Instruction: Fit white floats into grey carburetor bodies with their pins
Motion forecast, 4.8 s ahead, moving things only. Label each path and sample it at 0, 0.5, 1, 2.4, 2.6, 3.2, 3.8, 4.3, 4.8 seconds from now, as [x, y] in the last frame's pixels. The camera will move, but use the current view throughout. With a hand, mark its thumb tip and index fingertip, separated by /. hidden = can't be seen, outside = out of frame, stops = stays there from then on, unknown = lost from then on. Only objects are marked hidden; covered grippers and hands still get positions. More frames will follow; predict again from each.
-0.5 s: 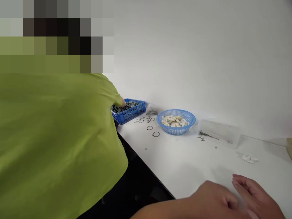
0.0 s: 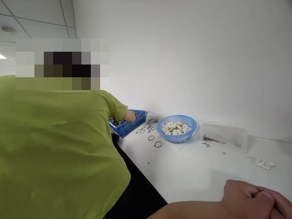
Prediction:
grey carburetor body: hidden hidden [174, 149] [174, 151] [172, 151] [177, 161] [184, 163] [214, 169] [259, 191]
left hand: [267, 200]/[275, 215] [265, 197]/[262, 211] [266, 195]/[265, 210] [178, 157]/[172, 151] [174, 153]/[171, 151] [172, 153]/[179, 158] [181, 161]/[185, 160] [220, 179]/[205, 171] [257, 200]/[261, 192]

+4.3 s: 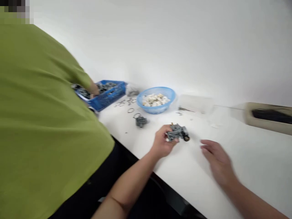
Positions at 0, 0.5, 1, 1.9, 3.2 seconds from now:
grey carburetor body: [177, 133] [204, 144] [202, 144] [199, 142] [200, 143]
left hand: [180, 140]/[170, 135] [200, 149]/[205, 145] [202, 152]/[198, 131] [205, 159]/[198, 136] [205, 161]/[195, 132]
right hand: [201, 146]/[201, 142] [214, 140]/[201, 139] [210, 146]/[206, 142] [201, 149]/[207, 137] [202, 148]/[206, 137]

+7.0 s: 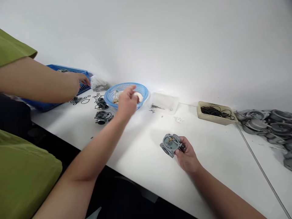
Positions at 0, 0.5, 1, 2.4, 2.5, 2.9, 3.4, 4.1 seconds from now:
white plastic float: [138, 97] [168, 135] [165, 136] [168, 141] [169, 141] [169, 141] [172, 147] [172, 147]
left hand: [138, 95]/[138, 88] [169, 134]/[171, 130] [169, 135]/[167, 130] [175, 150]/[172, 137] [176, 150]/[172, 137] [175, 149]/[172, 137] [179, 155]/[177, 142] [176, 155]/[176, 144]
right hand: [175, 148]/[175, 142] [175, 148]/[177, 143] [172, 147]/[180, 145] [171, 146]/[179, 145] [171, 146]/[179, 145] [179, 148]/[180, 134] [180, 139]/[176, 144] [180, 143]/[176, 144]

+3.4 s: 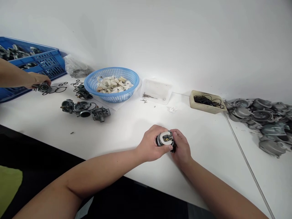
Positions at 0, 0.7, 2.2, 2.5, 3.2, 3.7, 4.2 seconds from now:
grey carburetor body: [166, 140] [166, 141] [167, 141] [166, 140] [167, 135] stops
left hand: [172, 146]/[170, 134] [169, 147]/[169, 136] [166, 136]/[169, 131] [167, 140]/[171, 132] [167, 136]/[164, 136] stops
right hand: [174, 130]/[170, 135] [174, 134]/[169, 135] [169, 138]/[166, 132] [169, 138]/[166, 131] [167, 137]/[170, 126] [170, 134]/[175, 124] [169, 136]/[176, 122]

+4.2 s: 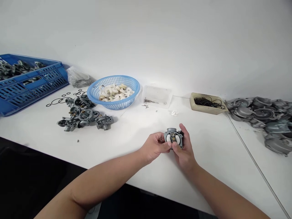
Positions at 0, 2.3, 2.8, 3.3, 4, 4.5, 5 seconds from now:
grey carburetor body: [173, 138] hidden hidden [168, 140] [176, 147] stops
white plastic float: [173, 140] hidden hidden [167, 142] [175, 147] stops
thin metal float pin: hidden hidden hidden [154, 101] [172, 139] stops
left hand: [174, 143]/[169, 142] [152, 105]/[151, 104] [152, 105]/[151, 101] [162, 99]/[159, 96] [167, 141]/[170, 143] [166, 142]/[169, 143] [164, 142]/[166, 125]

